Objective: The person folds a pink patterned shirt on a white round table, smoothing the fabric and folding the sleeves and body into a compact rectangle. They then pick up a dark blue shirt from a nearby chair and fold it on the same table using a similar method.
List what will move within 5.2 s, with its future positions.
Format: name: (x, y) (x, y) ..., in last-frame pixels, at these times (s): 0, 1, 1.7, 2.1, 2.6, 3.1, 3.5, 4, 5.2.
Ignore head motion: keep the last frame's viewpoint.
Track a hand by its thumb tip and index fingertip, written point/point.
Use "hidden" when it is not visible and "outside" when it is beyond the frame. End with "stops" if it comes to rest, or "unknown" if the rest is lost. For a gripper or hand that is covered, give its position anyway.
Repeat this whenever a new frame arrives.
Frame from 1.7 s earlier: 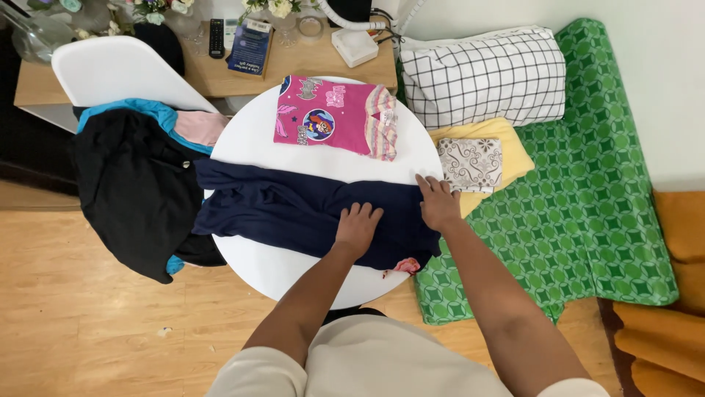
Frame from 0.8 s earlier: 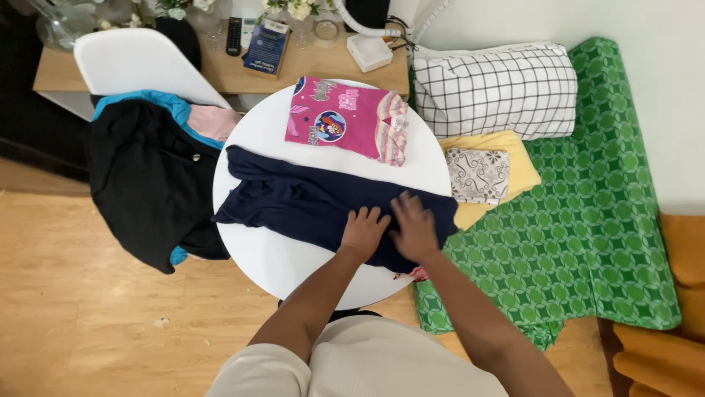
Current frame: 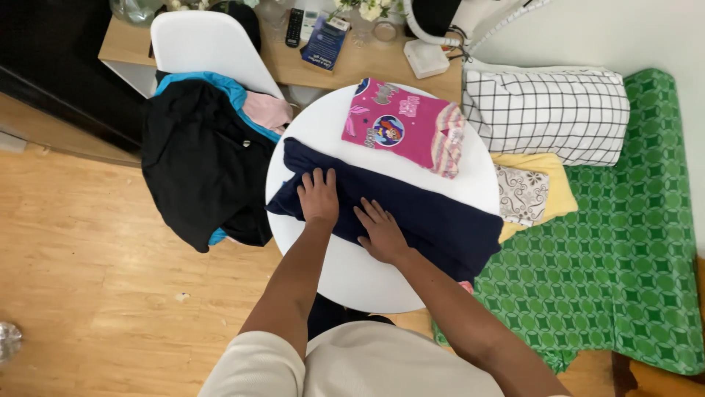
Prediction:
dark blue shirt: (388, 213) (388, 213) (390, 212) (392, 215) (393, 217) (389, 211) (385, 207) (391, 212) (392, 192)
left hand: (330, 190)/(330, 171) (317, 202)/(308, 190) (322, 173)/(312, 187) (332, 164)/(333, 173) (324, 159)/(324, 163) (298, 167)/(292, 165) (317, 163)/(323, 153) (318, 156)/(320, 152) (334, 176)/(339, 148)
right hand: (361, 240)/(356, 208) (336, 180)/(339, 188) (340, 189)/(340, 191) (343, 184)/(343, 187) (345, 182)/(349, 183) (328, 199)/(331, 204) (340, 182)/(350, 186) (358, 183)/(359, 163) (328, 191)/(353, 158)

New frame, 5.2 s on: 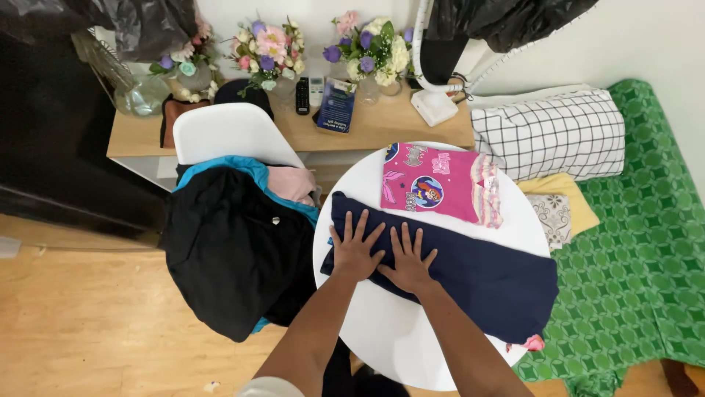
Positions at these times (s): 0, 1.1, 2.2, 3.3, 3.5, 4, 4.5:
left hand: (383, 255)/(383, 226) (374, 239)/(365, 204) (380, 240)/(384, 224) (355, 243)/(357, 217) (374, 252)/(379, 226) (398, 268)/(401, 236) (436, 307)/(453, 272)
right hand: (377, 270)/(394, 231) (385, 270)/(412, 231) (347, 284)/(367, 251) (346, 277)/(353, 252) (342, 296)/(350, 270) (409, 268)/(431, 250) (454, 283)/(484, 268)

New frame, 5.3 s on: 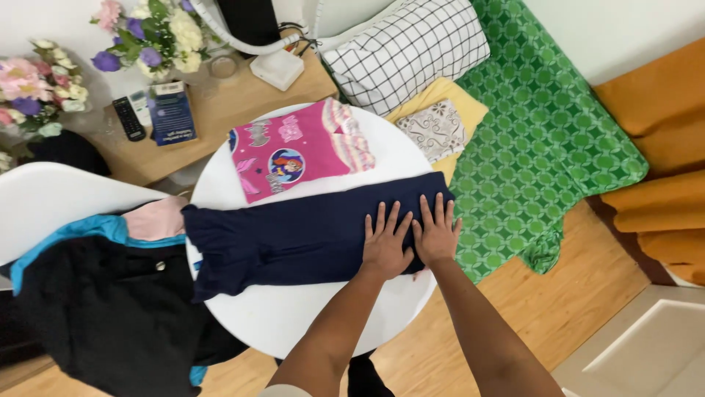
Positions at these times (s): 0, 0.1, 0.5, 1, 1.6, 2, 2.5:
dark blue shirt: (322, 235) (321, 233) (314, 232) (312, 232) (319, 232) (308, 239) (298, 241)
left hand: (412, 253)/(409, 215) (418, 240)/(416, 207) (429, 235)/(423, 201) (428, 233)/(422, 200) (433, 224)/(422, 201) (340, 207)/(365, 199) (354, 221)/(349, 217)
right hand: (414, 222)/(422, 197) (420, 216)/(433, 191) (431, 204)/(428, 203) (428, 208)/(427, 204) (438, 207)/(438, 194) (381, 221)/(388, 183) (359, 254)/(380, 217)

